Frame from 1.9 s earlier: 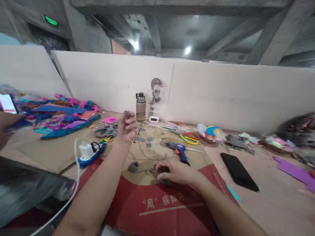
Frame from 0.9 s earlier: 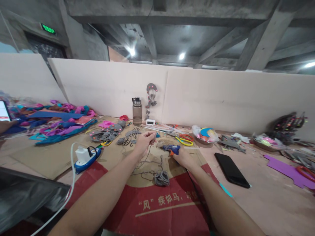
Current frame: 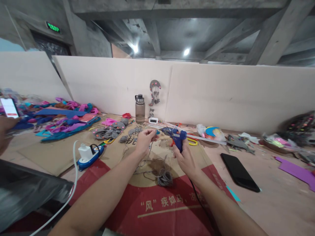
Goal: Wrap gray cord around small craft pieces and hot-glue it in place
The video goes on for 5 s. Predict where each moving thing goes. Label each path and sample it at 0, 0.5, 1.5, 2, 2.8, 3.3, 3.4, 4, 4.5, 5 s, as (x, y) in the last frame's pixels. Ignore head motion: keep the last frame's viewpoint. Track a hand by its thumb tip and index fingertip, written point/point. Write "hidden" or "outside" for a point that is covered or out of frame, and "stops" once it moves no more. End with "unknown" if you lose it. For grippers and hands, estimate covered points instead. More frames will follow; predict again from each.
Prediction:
blue hot glue gun: (177, 136) (175, 136) (175, 137) (174, 137) (175, 138) (179, 136) (180, 137) (187, 149) stops
small teal craft piece: (158, 132) (159, 133) (159, 132) (159, 133) (158, 133) (158, 132) (159, 133) (162, 136) (164, 136) (165, 138)
left hand: (158, 130)/(157, 132) (159, 131)/(157, 132) (159, 130)/(157, 133) (158, 130)/(157, 132) (159, 130)/(157, 133) (157, 130)/(156, 132) (158, 131)/(157, 133) (161, 136)/(163, 136) (164, 135)/(164, 134) (165, 137)/(165, 138)
right hand: (175, 145)/(173, 140) (173, 146)/(172, 139) (173, 146)/(172, 140) (173, 147)/(173, 139) (172, 148)/(172, 140) (177, 144)/(175, 140) (178, 145)/(176, 143) (164, 137)/(169, 135) (167, 136)/(167, 138) (168, 136)/(167, 138)

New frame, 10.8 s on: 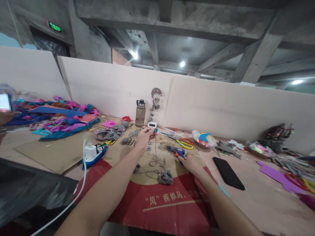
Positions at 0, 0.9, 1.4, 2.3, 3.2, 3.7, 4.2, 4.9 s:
small teal craft piece: (156, 130) (156, 135) (160, 137) (161, 138) (161, 137) (161, 137) (161, 137) (159, 135)
left hand: (155, 129)/(154, 130) (156, 133)/(154, 135) (160, 135)/(158, 138) (161, 136)/(159, 139) (161, 135)/(159, 138) (160, 135)/(158, 137) stops
right hand: (180, 156)/(183, 156) (177, 146)/(176, 146) unknown

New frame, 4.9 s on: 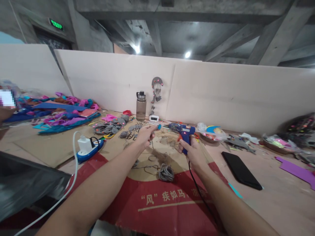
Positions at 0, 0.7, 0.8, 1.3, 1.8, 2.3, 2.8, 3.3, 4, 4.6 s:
blue hot glue gun: hidden (192, 147) (192, 147) (192, 147) (192, 147) (192, 147) (192, 147) (192, 147) (192, 147) (182, 143)
small teal craft piece: (159, 127) (168, 132) (168, 132) (166, 129) (167, 131) (169, 132) (167, 136) (156, 127) (137, 114) (152, 123)
left hand: (159, 125)/(157, 128) (166, 133)/(168, 133) (166, 132)/(167, 132) (165, 128)/(165, 129) (167, 130)/(166, 131) (169, 130)/(169, 129) (169, 135)/(167, 135) (155, 127)/(155, 127) (136, 114)/(136, 114) (153, 122)/(151, 124)
right hand: (180, 139)/(184, 138) (171, 135)/(176, 133) (167, 132)/(172, 130) (167, 130)/(168, 132) (169, 130)/(172, 131) (172, 131)/(172, 134) (169, 135)/(168, 137) (166, 135)/(166, 138) (164, 170)/(157, 160) (182, 147)/(184, 149)

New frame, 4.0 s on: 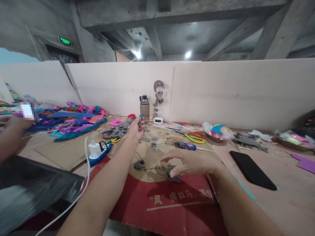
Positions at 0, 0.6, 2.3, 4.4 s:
small teal craft piece: (141, 117) (156, 126) (163, 130) (160, 128)
left hand: (140, 117)/(140, 118) (156, 124)/(155, 126) (163, 127)/(163, 131) (160, 127)/(160, 129)
right hand: (170, 170)/(162, 161) (187, 147)/(189, 149) unknown

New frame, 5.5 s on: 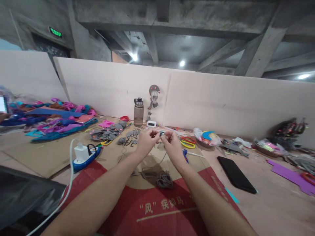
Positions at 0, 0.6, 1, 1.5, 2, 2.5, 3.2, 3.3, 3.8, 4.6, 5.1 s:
small teal craft piece: (161, 134) (164, 139) (164, 140) (164, 141) (164, 144) (164, 146) (164, 147) (164, 147) (162, 143) stops
left hand: (160, 134)/(160, 136) (165, 138)/(163, 140) (165, 139)/(163, 141) (165, 140)/(163, 142) (162, 146)/(164, 146) (165, 146)/(166, 147) (165, 149)/(165, 148) (164, 149)/(164, 149) (161, 143)/(161, 143) (166, 144)/(167, 143) (161, 144)/(163, 145)
right hand: (162, 137)/(165, 135) (168, 136)/(166, 138) (168, 137)/(166, 138) (166, 139)/(165, 140) (165, 144)/(163, 145) (167, 144)/(166, 146) (167, 145)/(166, 146) (167, 145)/(166, 146) (165, 142)/(165, 142) (168, 141)/(166, 142) (166, 142)/(164, 142)

